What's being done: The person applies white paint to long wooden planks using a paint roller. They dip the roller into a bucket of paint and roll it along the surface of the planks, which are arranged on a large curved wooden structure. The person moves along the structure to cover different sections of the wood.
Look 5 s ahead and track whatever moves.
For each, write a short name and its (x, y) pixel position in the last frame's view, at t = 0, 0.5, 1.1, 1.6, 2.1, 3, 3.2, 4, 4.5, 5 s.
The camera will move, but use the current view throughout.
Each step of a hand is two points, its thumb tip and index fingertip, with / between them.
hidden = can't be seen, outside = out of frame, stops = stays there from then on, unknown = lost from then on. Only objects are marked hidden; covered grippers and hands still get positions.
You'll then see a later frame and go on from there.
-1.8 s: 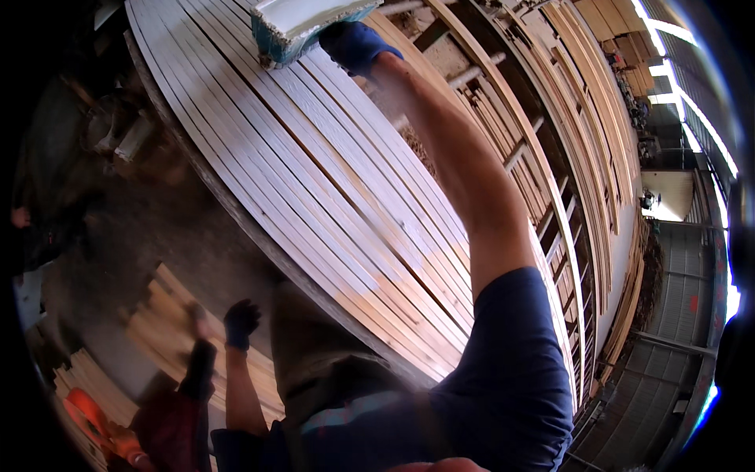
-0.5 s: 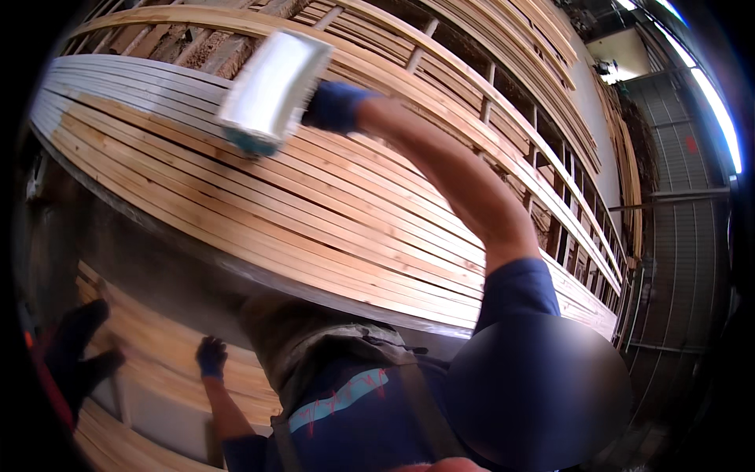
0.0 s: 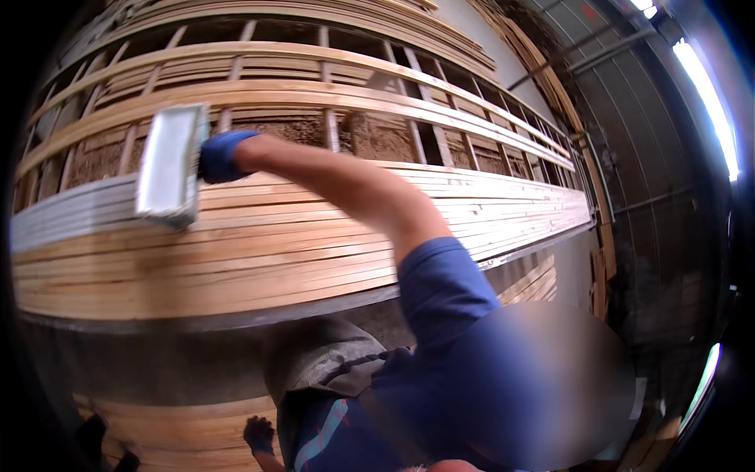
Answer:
teal paint roller with hopper: (172, 164) (415, 166) (489, 185) (535, 193) (551, 203) (566, 209) (571, 209) (568, 211) (578, 221) (573, 222)
left hand: (255, 418)/(262, 419) (335, 395)/(338, 389) (429, 362)/(429, 357) (478, 329)/(474, 328) (517, 315)/(518, 312) (530, 295)/(531, 294) (537, 289)/(536, 289) (539, 284)/(539, 285) (543, 283)/(543, 284) (546, 285)/(545, 285)
right hand: (210, 177)/(211, 174) (438, 178)/(431, 175) (499, 193)/(492, 187) (545, 197)/(537, 193) (552, 207)/(551, 207) (567, 213)/(565, 211) (573, 213)/(571, 212) (572, 216)/(570, 215) (579, 226)/(577, 222) (576, 219)/(574, 220)

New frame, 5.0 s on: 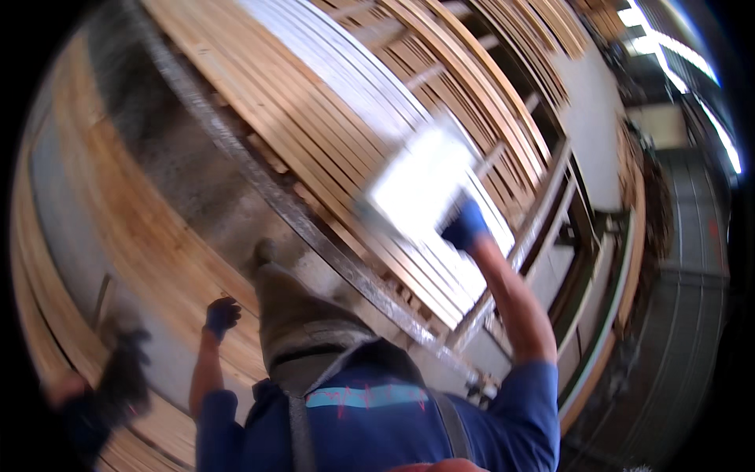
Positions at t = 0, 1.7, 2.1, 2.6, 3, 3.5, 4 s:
teal paint roller with hopper: (418, 181) (513, 290) (456, 286) (343, 129) (498, 253) (490, 170) (476, 164)
left hand: (229, 299)/(234, 300) (249, 319)/(253, 321) (249, 319)/(252, 318) (233, 242)/(241, 239) (240, 247)/(248, 254) (263, 235)/(265, 238) (216, 336)/(258, 336)
right hand: (448, 187)/(432, 180) (531, 304)/(522, 293) (463, 302)/(458, 288) (362, 172)/(371, 178) (520, 272)/(508, 266) (491, 210)/(491, 214) (480, 200)/(478, 203)

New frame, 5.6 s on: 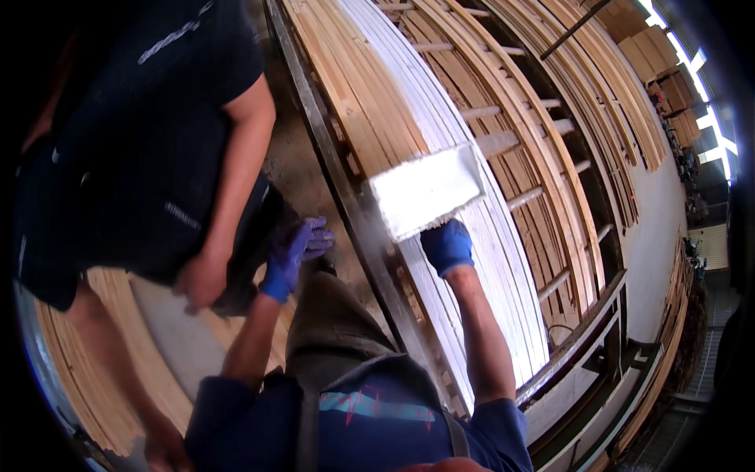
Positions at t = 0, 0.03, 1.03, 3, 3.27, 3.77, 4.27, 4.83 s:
teal paint roller with hopper: (427, 191) (419, 179) (503, 265) (372, 191) (369, 182) (311, 22) (286, 1) (280, 13)
left hand: (307, 224)/(319, 221) (306, 220)/(317, 218) (301, 110)/(306, 116) (274, 12)/(285, 13) (299, 10)/(316, 8) outside outside outside
right hand: (425, 226)/(425, 226) (419, 211)/(419, 211) (492, 289)/(496, 278) (374, 197)/(377, 198) (347, 189)/(362, 193) (303, 27)/(306, 32) (273, 8)/(275, 13) (268, 13)/(273, 16)

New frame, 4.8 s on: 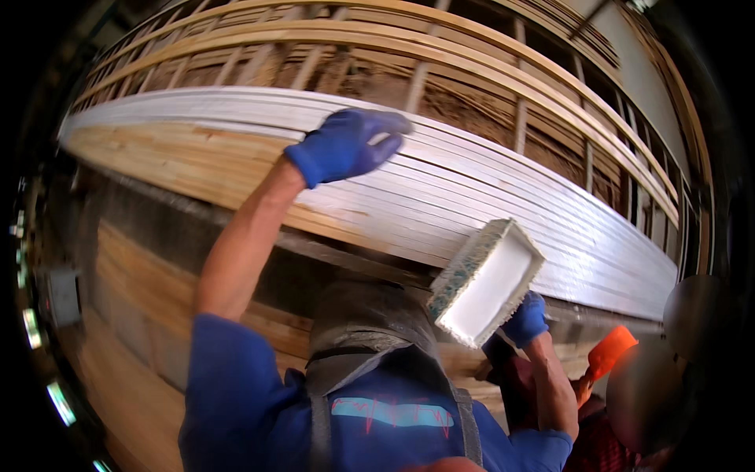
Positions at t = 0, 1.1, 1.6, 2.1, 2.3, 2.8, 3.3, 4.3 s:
teal paint roller with hopper: (486, 283) (363, 183) (255, 140) (107, 129) (89, 136) (76, 137) (67, 141) (58, 148)
left hand: (392, 142)/(400, 130) (199, 317)/(202, 315) (172, 302)/(179, 300) (134, 281)/(138, 281) (115, 256)/(118, 256) (112, 268)/(115, 270) (84, 230)/(86, 229) (77, 216)/(78, 215)
right hand: (495, 306)/(498, 299) (377, 194)/(364, 192) (258, 163)/(261, 152) (109, 135)/(112, 130) (91, 142)/(96, 137) (79, 140)/(82, 138) (68, 142)/(69, 139) (61, 148)/(63, 148)

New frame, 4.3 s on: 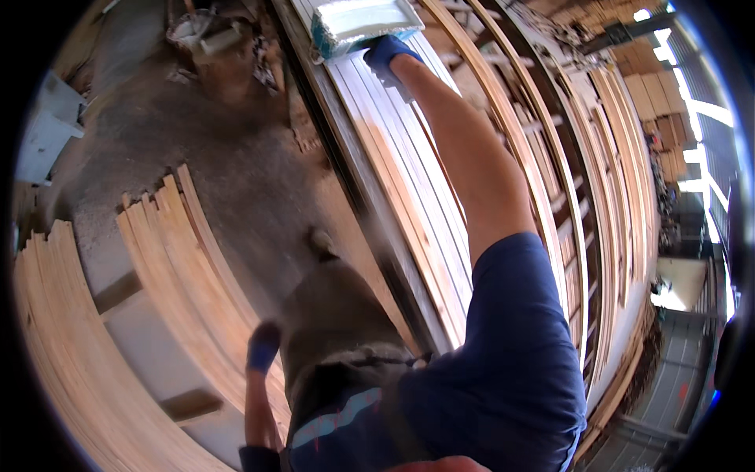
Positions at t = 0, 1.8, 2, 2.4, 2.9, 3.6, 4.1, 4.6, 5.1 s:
teal paint roller with hopper: (363, 24) (511, 463) outside outside (519, 439) (471, 331) (443, 288) (499, 454) (485, 364)
left hand: (285, 329)/(285, 323) (388, 456)/(389, 456) (404, 462)/(402, 462) (388, 461)/(387, 461) (346, 449)/(349, 448) (295, 416)/(297, 415) (245, 335)/(251, 331) (228, 318)/(230, 321) (240, 311)/(245, 314)
right hand: (376, 57)/(372, 58) (504, 459)/(504, 458) outside/(512, 469) (520, 469)/(520, 467) (510, 433)/(511, 429) (467, 342)/(468, 331) (434, 320)/(435, 314) (472, 454)/(470, 457) (464, 368)/(465, 364)

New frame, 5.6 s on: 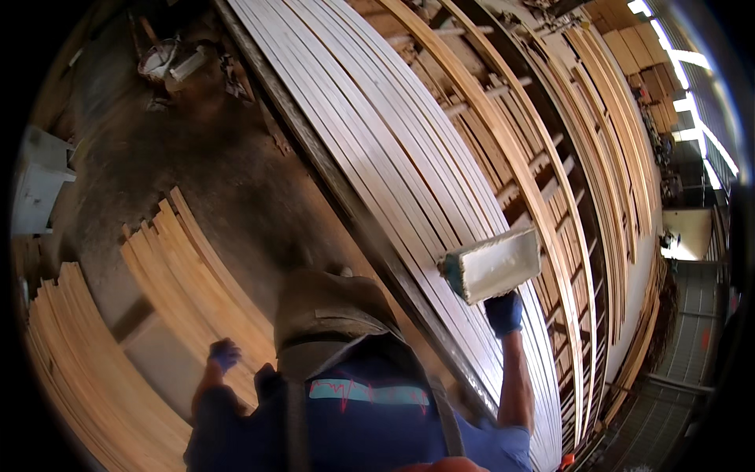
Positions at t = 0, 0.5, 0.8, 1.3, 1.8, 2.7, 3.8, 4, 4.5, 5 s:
teal paint roller with hopper: (491, 265) (388, 95) (318, 9) (200, 12) (185, 48) (184, 2) hidden hidden hidden hidden
bundle of white-coated wooden planks: hidden hidden hidden hidden hidden outside (327, 3) outside outside outside
left hand: (230, 335)/(238, 341) (224, 300)/(234, 305) (177, 269)/(187, 273) (142, 168)/(150, 169) (145, 204)/(152, 208) (151, 127)/(153, 131) (156, 76)/(161, 80) (160, 94)/(163, 100) (171, 79)/(171, 87) (162, 91)/(163, 98)
right hand: (487, 293)/(490, 291) (396, 131)/(403, 131) (318, 32)/(330, 36) (208, 28)/(212, 30) (192, 62)/(198, 60) (233, 6)/(234, 7) (347, 6)/(342, 17) (400, 4)/(398, 7) (400, 8)/(397, 16) (425, 6)/(427, 8)

